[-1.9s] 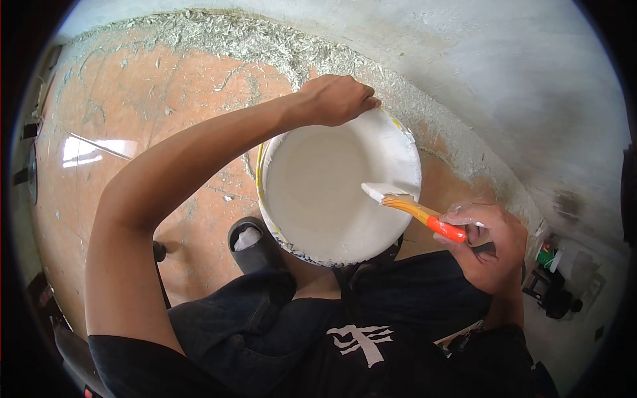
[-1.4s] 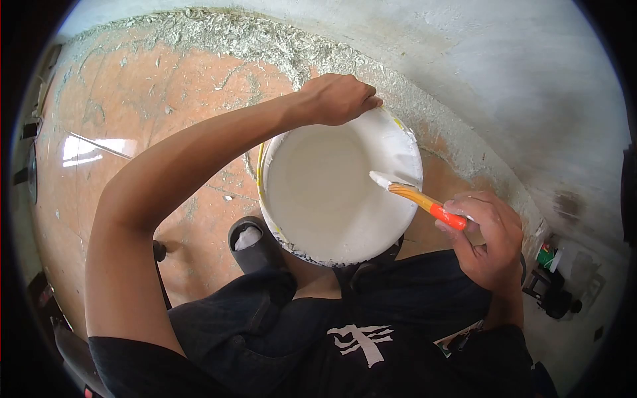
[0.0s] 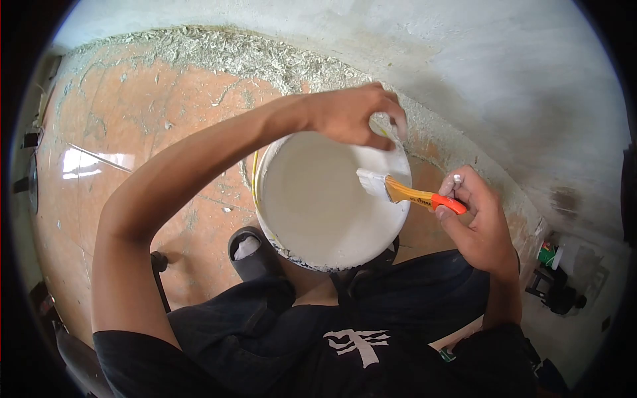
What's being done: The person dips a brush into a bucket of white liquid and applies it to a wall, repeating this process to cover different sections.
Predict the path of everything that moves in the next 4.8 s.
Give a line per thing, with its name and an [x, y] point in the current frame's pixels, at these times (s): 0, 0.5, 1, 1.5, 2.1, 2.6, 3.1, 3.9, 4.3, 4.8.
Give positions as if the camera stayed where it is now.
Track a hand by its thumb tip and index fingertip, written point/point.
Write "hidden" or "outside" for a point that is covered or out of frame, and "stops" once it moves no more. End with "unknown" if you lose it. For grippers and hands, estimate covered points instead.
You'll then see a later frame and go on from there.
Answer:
paintbrush with yellow and orange handle: [406, 193] [403, 206] [414, 203] [405, 200] [405, 202] [436, 222] [492, 219] [477, 205] [509, 176] [601, 112]
left hand: [391, 143]/[394, 130] [401, 210]/[413, 205] [412, 205]/[418, 200] [418, 199]/[417, 192] [406, 207]/[414, 195] [354, 119]/[350, 105] [338, 114]/[326, 113] [332, 114]/[313, 117] stops
right hand: [445, 208]/[449, 196] [445, 213]/[450, 201] [448, 206]/[452, 193] [440, 206]/[450, 188] [428, 214]/[441, 201] [457, 221]/[464, 208] [558, 186]/[539, 187] [501, 182]/[484, 179] [557, 146]/[537, 148] unknown

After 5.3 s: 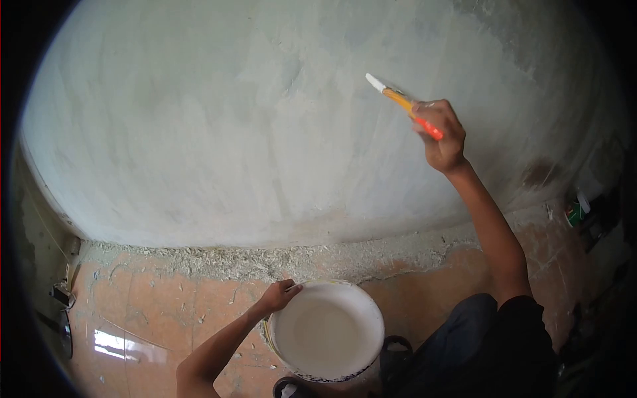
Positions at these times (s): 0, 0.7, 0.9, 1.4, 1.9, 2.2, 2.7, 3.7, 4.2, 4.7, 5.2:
paintbrush with yellow and orange handle: [403, 102] [369, 154] [361, 182] [354, 234] [347, 200] [353, 186] [340, 226] [322, 218] [323, 224] [328, 237] [320, 208]
white paint bucket: [325, 331] [325, 330] [325, 330] [309, 329] [304, 328] [303, 328] [303, 328] [300, 327] stops
left hand: [301, 287]/[294, 292] [301, 286]/[292, 293] [300, 287]/[290, 293] [270, 294]/[259, 302] [266, 293]/[255, 301] [265, 293]/[255, 301] [266, 293]/[256, 300] [266, 293]/[257, 301] stops
right hand: [410, 125]/[414, 112] [369, 184]/[372, 177] [364, 210]/[365, 205] [358, 248]/[358, 242] [353, 211]/[351, 203] [358, 202]/[357, 194] [344, 241]/[343, 236] [328, 231]/[327, 225] [332, 242]/[328, 241] [333, 239]/[332, 235] [328, 210]/[327, 203]

